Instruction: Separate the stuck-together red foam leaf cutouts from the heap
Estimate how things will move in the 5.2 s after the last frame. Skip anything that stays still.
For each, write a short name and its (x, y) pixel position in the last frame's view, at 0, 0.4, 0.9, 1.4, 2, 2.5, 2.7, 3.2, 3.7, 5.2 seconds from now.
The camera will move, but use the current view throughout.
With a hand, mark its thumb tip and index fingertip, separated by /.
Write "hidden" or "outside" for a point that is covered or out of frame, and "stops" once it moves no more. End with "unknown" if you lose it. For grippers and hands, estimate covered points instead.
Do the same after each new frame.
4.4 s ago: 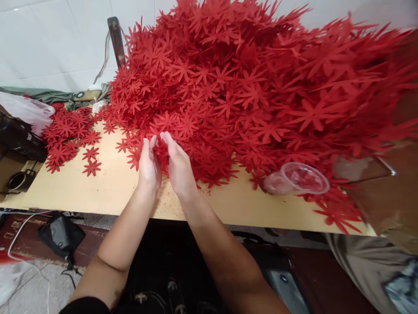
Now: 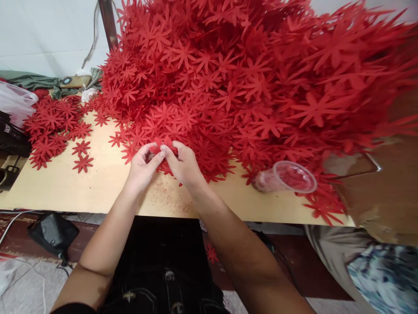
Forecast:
stack of red foam leaf cutouts: (161, 148) (163, 148) (153, 152) (158, 152) (161, 150) (156, 150) (155, 151) (149, 148) (161, 153) (157, 149)
left hand: (169, 153)/(162, 148) (167, 152)/(160, 142) (148, 144)/(141, 146) (166, 147)/(155, 152) (166, 151)/(157, 149) (158, 147)/(156, 148) (157, 147)/(152, 150) (147, 146)/(140, 144) (166, 159)/(160, 151) (158, 154)/(151, 149)
right hand: (161, 146)/(163, 156) (161, 149)/(168, 159) (158, 154)/(162, 156) (158, 147)/(158, 143) (162, 143)/(166, 145) (155, 155)/(157, 147) (156, 151)/(161, 149) (160, 154)/(163, 146) (164, 145)/(168, 147) (163, 147)/(165, 146)

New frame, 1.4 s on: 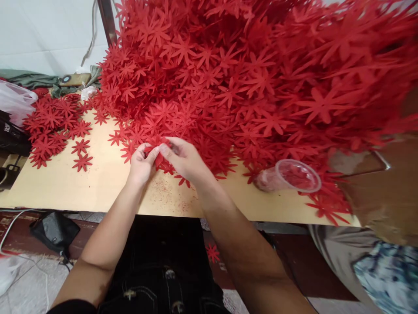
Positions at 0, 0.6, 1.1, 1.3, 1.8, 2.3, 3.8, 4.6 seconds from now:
stack of red foam leaf cutouts: (157, 151) (160, 148) (155, 149) (154, 149) (148, 147) (160, 151) (156, 148) (133, 142)
left hand: (165, 145)/(154, 151) (165, 150)/(156, 148) (157, 145)/(155, 146) (156, 146)/(151, 148) (146, 145)/(139, 143) (165, 157)/(159, 149) (157, 153)/(150, 147) (138, 147)/(135, 147)
right hand: (156, 146)/(157, 142) (161, 141)/(165, 144) (154, 154)/(156, 145) (155, 150)/(161, 148) (159, 153)/(162, 144) (163, 143)/(168, 146) (162, 146)/(164, 145) (172, 138)/(175, 144)

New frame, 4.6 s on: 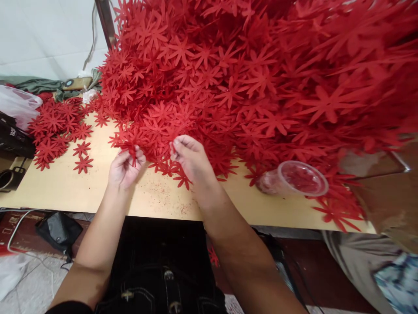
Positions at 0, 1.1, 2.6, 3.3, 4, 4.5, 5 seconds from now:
stack of red foam leaf cutouts: (131, 145) (148, 152) (147, 154) (150, 157) (153, 153) (160, 156) (155, 156)
left hand: (136, 149)/(133, 149) (154, 150)/(149, 151) (152, 151)/(144, 151) (146, 147)/(148, 149) (158, 155)/(152, 148) (161, 158)/(156, 145) (158, 154)/(151, 153)
right hand: (169, 140)/(173, 145) (170, 131)/(176, 141) (200, 138)/(204, 123) (151, 159)/(151, 150) (150, 158)/(153, 148) (163, 146)/(164, 147) (199, 133)/(205, 131)

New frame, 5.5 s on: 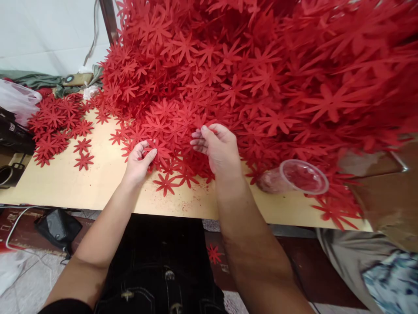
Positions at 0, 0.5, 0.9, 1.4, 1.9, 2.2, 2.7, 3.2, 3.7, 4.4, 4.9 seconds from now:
stack of red foam leaf cutouts: (157, 152) (156, 151) (155, 149) (155, 149) (155, 152) (160, 152) (157, 150) (159, 151) (159, 150) (146, 145) (155, 148)
left hand: (160, 149)/(154, 144) (160, 148)/(153, 154) (158, 147)/(151, 150) (160, 147)/(152, 155) (151, 143)/(159, 152) (164, 151)/(161, 152) (160, 148)/(157, 154) (165, 150)/(160, 158) (164, 149)/(161, 154) (149, 143)/(146, 145) (158, 147)/(156, 151)
right hand: (199, 124)/(203, 132) (196, 128)/(203, 130) (192, 133)/(204, 134) (194, 128)/(202, 120) (154, 144)/(157, 147) (166, 138)/(169, 136) (187, 124)/(194, 122) (167, 139)/(167, 126) (174, 132)/(179, 143) (166, 142)/(172, 149) (155, 145)/(156, 149)

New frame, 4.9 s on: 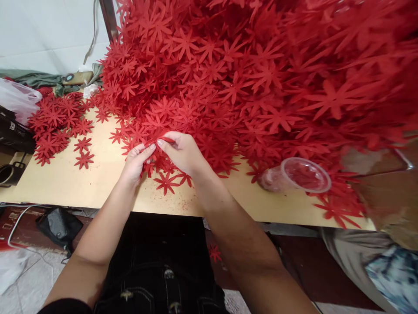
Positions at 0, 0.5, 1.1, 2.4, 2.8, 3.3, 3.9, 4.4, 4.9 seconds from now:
stack of red foam leaf cutouts: (155, 147) (158, 146) (149, 142) (156, 146) (160, 146) (156, 144) (147, 150) (156, 147) (154, 148)
left hand: (159, 145)/(156, 149) (161, 146)/(158, 141) (151, 140)/(147, 142) (162, 146)/(155, 148) (162, 145)/(155, 153) (159, 145)/(153, 149) (131, 133)/(148, 135) (156, 149)/(152, 147) (156, 147)/(151, 147)
right hand: (155, 143)/(157, 148) (159, 140)/(170, 151) (185, 130)/(200, 112) (157, 142)/(160, 142) (161, 138)/(162, 142) (155, 139)/(164, 151) (145, 155)/(147, 142) (159, 144)/(162, 140) (155, 146)/(158, 141)

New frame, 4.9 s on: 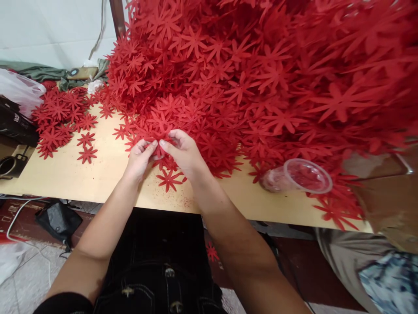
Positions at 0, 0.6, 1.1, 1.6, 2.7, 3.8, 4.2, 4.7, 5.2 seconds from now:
stack of red foam leaf cutouts: (158, 144) (149, 143) (158, 143) (158, 143) (148, 139) (158, 144) (161, 145) (157, 142) (139, 139)
left hand: (161, 142)/(155, 143) (152, 147)/(152, 137) (162, 142)/(157, 138) (154, 134)/(160, 144) (154, 136)/(148, 136) (164, 139)/(155, 150) (165, 141)/(159, 145) (153, 132)/(161, 148) (150, 139)/(137, 123)
right hand: (159, 141)/(162, 137) (170, 127)/(176, 143) (193, 121)/(201, 107) (160, 140)/(158, 141) (187, 122)/(190, 133) (197, 113)/(195, 120) (186, 120)/(199, 110) (161, 134)/(161, 142) (181, 123)/(185, 136)

